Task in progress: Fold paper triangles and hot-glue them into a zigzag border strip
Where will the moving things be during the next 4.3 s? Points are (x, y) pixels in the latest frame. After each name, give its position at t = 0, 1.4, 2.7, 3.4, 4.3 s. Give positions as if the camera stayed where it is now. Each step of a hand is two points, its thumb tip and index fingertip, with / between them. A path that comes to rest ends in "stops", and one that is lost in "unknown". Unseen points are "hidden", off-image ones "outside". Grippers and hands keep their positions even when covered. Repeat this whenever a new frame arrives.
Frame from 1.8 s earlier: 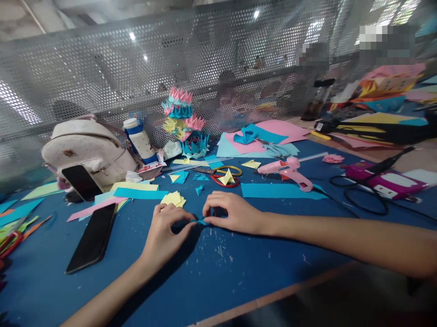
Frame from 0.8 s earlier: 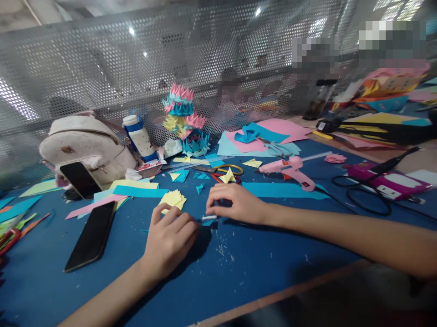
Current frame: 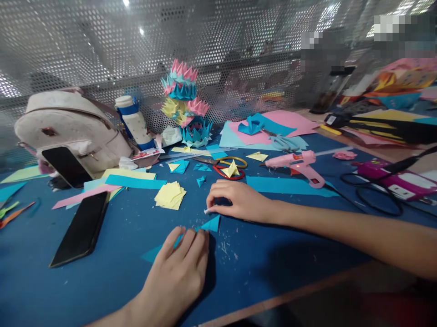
blue zigzag paper strip: (183, 239) (200, 222) (180, 239) stops
small white stick: (208, 211) (204, 221) (208, 209) hidden hidden
left hand: (201, 249)/(209, 234) (199, 220)/(199, 226) (209, 247)/(210, 236) stops
right hand: (208, 210)/(212, 210) (207, 221)/(208, 221) (209, 207)/(208, 206) (211, 224)/(213, 227) (209, 224)/(209, 227)

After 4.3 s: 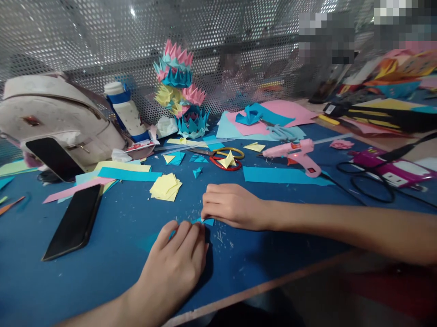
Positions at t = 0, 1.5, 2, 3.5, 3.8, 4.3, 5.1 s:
blue zigzag paper strip: (176, 232) (201, 210) (195, 202) (184, 220) (183, 220) (180, 189) (181, 196)
left hand: (207, 240)/(206, 229) (193, 221)/(199, 213) (180, 202)/(186, 196) (146, 175)/(166, 164) (153, 179)/(168, 170) (132, 174)/(173, 172) (192, 199)/(187, 205)
right hand: (206, 214)/(206, 218) (209, 204)/(200, 205) (207, 193)/(211, 197) (209, 206)/(207, 204) (208, 200)/(212, 198) (209, 184)/(213, 182) (203, 213)/(204, 209)

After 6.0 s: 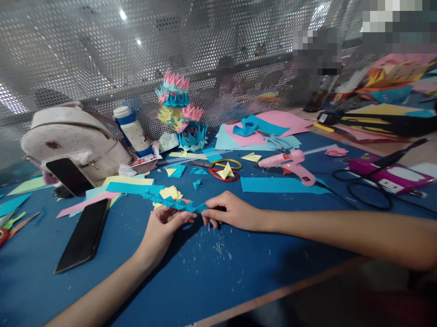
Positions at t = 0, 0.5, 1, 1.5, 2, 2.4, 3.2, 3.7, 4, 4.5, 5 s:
blue zigzag paper strip: (173, 203) (170, 206) (171, 206) (170, 207) (170, 208) (161, 201) (160, 209) stops
pink hot glue gun: (290, 162) (290, 162) (290, 162) (290, 162) (281, 150) (235, 162) (233, 178) (233, 180) stops
left hand: (191, 212)/(189, 212) (192, 209)/(190, 210) (193, 209)/(191, 208) (194, 205)/(187, 208) (192, 209)/(188, 212) (183, 199)/(179, 205) (183, 206)/(180, 210) stops
right hand: (199, 216)/(208, 227) (201, 215)/(216, 227) (204, 216)/(210, 224) (300, 181)/(323, 187) (279, 162)/(284, 162) (235, 175)/(232, 184) (235, 195)/(235, 205) (234, 194)/(235, 206) (234, 192)/(238, 208) (233, 191)/(243, 208) (234, 193)/(245, 207)

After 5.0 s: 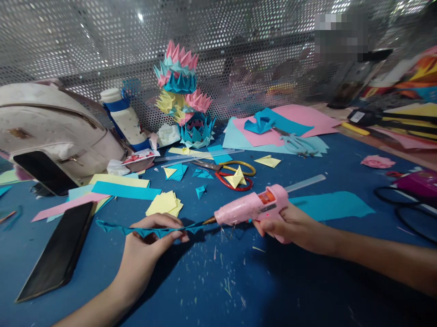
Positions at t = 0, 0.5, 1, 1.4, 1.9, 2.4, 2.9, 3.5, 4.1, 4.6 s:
blue zigzag paper strip: (150, 232) (149, 231) (150, 230) (150, 230) (150, 229) (150, 228) (150, 229) (148, 225) (144, 230) (137, 237)
pink hot glue gun: (259, 206) (259, 206) (259, 205) (259, 204) (260, 203) (261, 202) (259, 204) (270, 174) (319, 166) (327, 171)
right hand: (255, 221)/(263, 233) (255, 220)/(266, 235) (253, 218)/(264, 229) (251, 219)/(265, 229) (253, 217)/(265, 230) (253, 218)/(263, 231) (253, 216)/(262, 230) (257, 184)/(258, 192) (312, 174)/(313, 182) (350, 201)/(358, 194)

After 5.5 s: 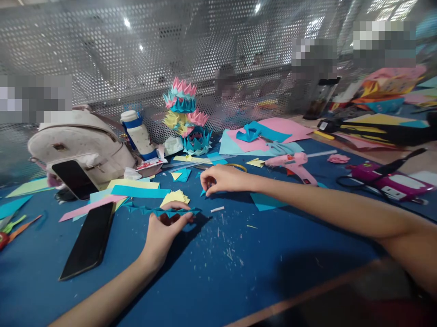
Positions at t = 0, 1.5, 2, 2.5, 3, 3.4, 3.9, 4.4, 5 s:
blue zigzag paper strip: (163, 212) (166, 207) (169, 205) (169, 204) (170, 204) (170, 206) (172, 206) (175, 208) (172, 211)
small folded blue paper triangle: (204, 193) (205, 213) (207, 217) (207, 219) (207, 221) (208, 221) (208, 221) (207, 219) (209, 223)
left hand: (193, 211)/(188, 211) (192, 209)/(186, 215) (193, 210)/(188, 214) (194, 211)/(189, 218) (196, 212)/(188, 221) (197, 212)/(189, 222) (198, 213)/(191, 224) (204, 220)/(195, 222) (204, 220)/(197, 223)
right hand: (207, 196)/(205, 190) (208, 213)/(211, 212) (206, 216)/(207, 214) (205, 218)/(208, 217) (206, 220)/(210, 220) (202, 219)/(207, 218) (203, 220)/(204, 216) (208, 218)/(210, 219) (206, 222)/(208, 221)

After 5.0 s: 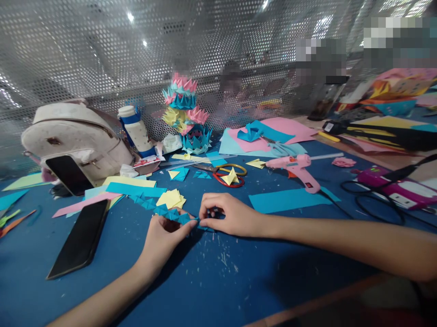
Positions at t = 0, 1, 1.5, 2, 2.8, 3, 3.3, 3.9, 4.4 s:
blue zigzag paper strip: (166, 212) (181, 253) (181, 253) (180, 252) (166, 253) (165, 252) (158, 257) stops
small white stick: hidden hidden (216, 215) (211, 218) hidden hidden hidden (219, 238) (218, 239)
small folded blue paper triangle: (203, 225) (225, 236) (225, 235) (225, 235) (219, 237) stops
left hand: (198, 222)/(191, 225) (226, 274)/(225, 255) (225, 272)/(223, 252) (223, 270)/(222, 252) (217, 265)/(221, 251) (217, 264)/(221, 252) stops
right hand: (201, 224)/(203, 223) (217, 231)/(216, 228) (215, 221)/(215, 221) (212, 219)/(214, 218) (225, 233)/(230, 241) (223, 233)/(227, 239) (218, 230)/(222, 237) (218, 236)/(222, 241) (217, 236)/(220, 239)

